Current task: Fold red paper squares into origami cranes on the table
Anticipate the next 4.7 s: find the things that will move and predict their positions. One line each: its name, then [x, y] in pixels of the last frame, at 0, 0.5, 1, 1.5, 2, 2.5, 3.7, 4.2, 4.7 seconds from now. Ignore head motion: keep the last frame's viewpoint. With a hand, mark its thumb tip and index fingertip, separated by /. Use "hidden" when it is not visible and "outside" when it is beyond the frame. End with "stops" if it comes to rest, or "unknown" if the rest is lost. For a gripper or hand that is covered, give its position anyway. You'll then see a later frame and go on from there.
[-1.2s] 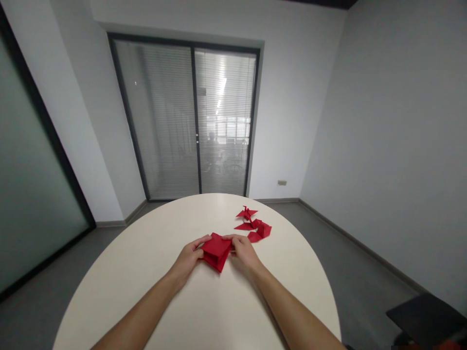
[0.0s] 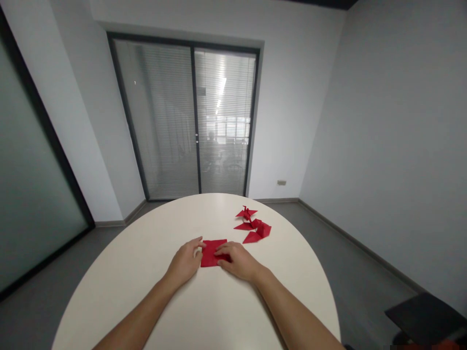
left hand: [201, 253]/[207, 247] [206, 262]/[213, 254] [210, 254]/[213, 255] [207, 256]/[212, 249] [209, 260]/[217, 259] [213, 265]/[219, 254] [213, 269]/[223, 265] [217, 275]/[227, 264] [215, 267]/[220, 265]
right hand: [220, 262]/[212, 257] [221, 264]/[216, 256] [223, 255]/[221, 258] [230, 254]/[220, 254] [228, 261]/[222, 266] [238, 262]/[219, 254] [229, 253]/[223, 248] [227, 254]/[221, 254] [227, 263]/[219, 259]

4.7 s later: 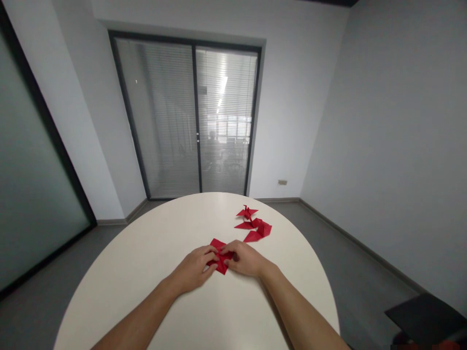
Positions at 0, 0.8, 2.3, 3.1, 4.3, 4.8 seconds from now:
red origami paper: [220, 257] [220, 257] [220, 261] [214, 265] [218, 253] [217, 254]
left hand: [216, 266]/[221, 264] [209, 256]/[215, 243] [213, 246]/[209, 250] [205, 250]/[207, 244] [210, 253]/[214, 252] [210, 249]/[213, 252]
right hand: [228, 262]/[220, 258] [232, 256]/[221, 242] [225, 245]/[227, 244] [216, 266]/[215, 255] [226, 256]/[220, 249] [226, 254]/[219, 254]

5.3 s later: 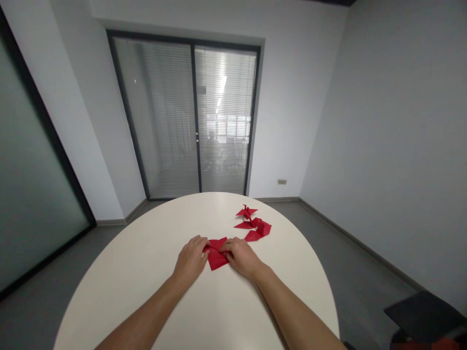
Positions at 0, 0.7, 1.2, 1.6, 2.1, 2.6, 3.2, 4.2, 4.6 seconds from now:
left hand: [206, 251]/[211, 247] [210, 261]/[214, 252] [213, 261]/[218, 252] [214, 262]/[219, 250] [208, 259]/[210, 245] [215, 263]/[219, 247] [213, 262]/[216, 246] [205, 249]/[208, 249] [206, 245]/[207, 241]
right hand: [230, 254]/[218, 255] [228, 250]/[230, 254] [227, 249]/[221, 239] [228, 253]/[218, 252] [220, 264]/[217, 247] [222, 268]/[217, 248] [232, 258]/[227, 254] [227, 248]/[225, 248] [225, 244]/[227, 250]

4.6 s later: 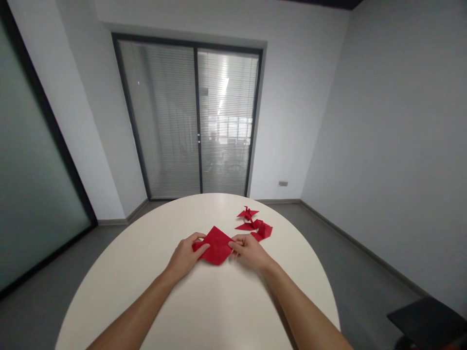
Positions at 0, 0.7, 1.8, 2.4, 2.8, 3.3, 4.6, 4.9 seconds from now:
left hand: [208, 244]/[209, 240] [218, 262]/[219, 251] [213, 265]/[218, 258] [212, 254]/[215, 255] [211, 258]/[216, 254] [212, 261]/[217, 257] [212, 262]/[216, 246] [213, 261]/[217, 246]
right hand: [227, 243]/[229, 249] [233, 250]/[238, 259] [235, 261]/[230, 262] [228, 262]/[232, 262] [225, 257]/[224, 248] [225, 250]/[222, 242] [216, 274]/[218, 251] [222, 280]/[227, 254]

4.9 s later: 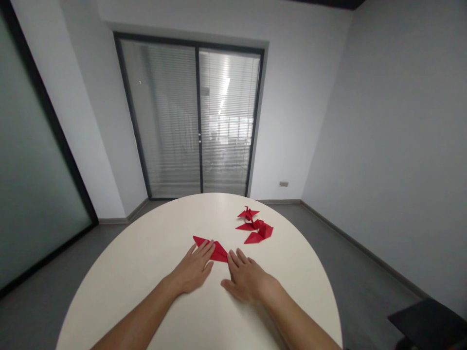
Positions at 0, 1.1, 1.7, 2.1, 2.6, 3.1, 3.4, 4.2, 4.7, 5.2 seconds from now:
red origami paper: [217, 252] [222, 261] [223, 262] [223, 263] [223, 262] [223, 259] [222, 259] [218, 260] [216, 258] [218, 252]
left hand: [213, 262]/[216, 246] [218, 256]/[221, 257] [214, 261]/[219, 263] [215, 268]/[219, 262] [213, 259]/[213, 260] [212, 255]/[210, 257] [212, 257]/[208, 261] [211, 250]/[211, 250] [211, 257]/[212, 246] [214, 259]/[218, 246]
right hand: [222, 281]/[227, 255] [235, 258]/[220, 250] [239, 259]/[227, 256] [238, 257]/[231, 257] [233, 254]/[231, 250] [229, 246]/[229, 245] [228, 247]/[229, 247] [224, 263]/[225, 249] [218, 261]/[220, 258] [224, 259]/[216, 253]

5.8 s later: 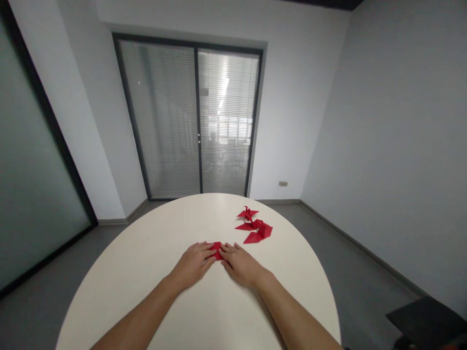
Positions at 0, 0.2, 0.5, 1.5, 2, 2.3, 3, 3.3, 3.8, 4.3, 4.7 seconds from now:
left hand: [215, 258]/[221, 254] [214, 255]/[219, 254] [213, 252]/[217, 255] [216, 267]/[219, 251] [217, 269]/[222, 250] [216, 268]/[222, 249] [215, 267]/[218, 249] [213, 268]/[220, 249] [213, 259]/[221, 252] [213, 254]/[217, 254] [213, 253]/[216, 255]
right hand: [223, 262]/[215, 254] [227, 258]/[223, 264] [230, 256]/[227, 261] [221, 271]/[224, 250] [227, 253]/[223, 241] [228, 254]/[219, 248] [219, 268]/[217, 251] [220, 273]/[220, 251] [234, 258]/[232, 260] [227, 258]/[222, 261] [226, 255]/[224, 261]

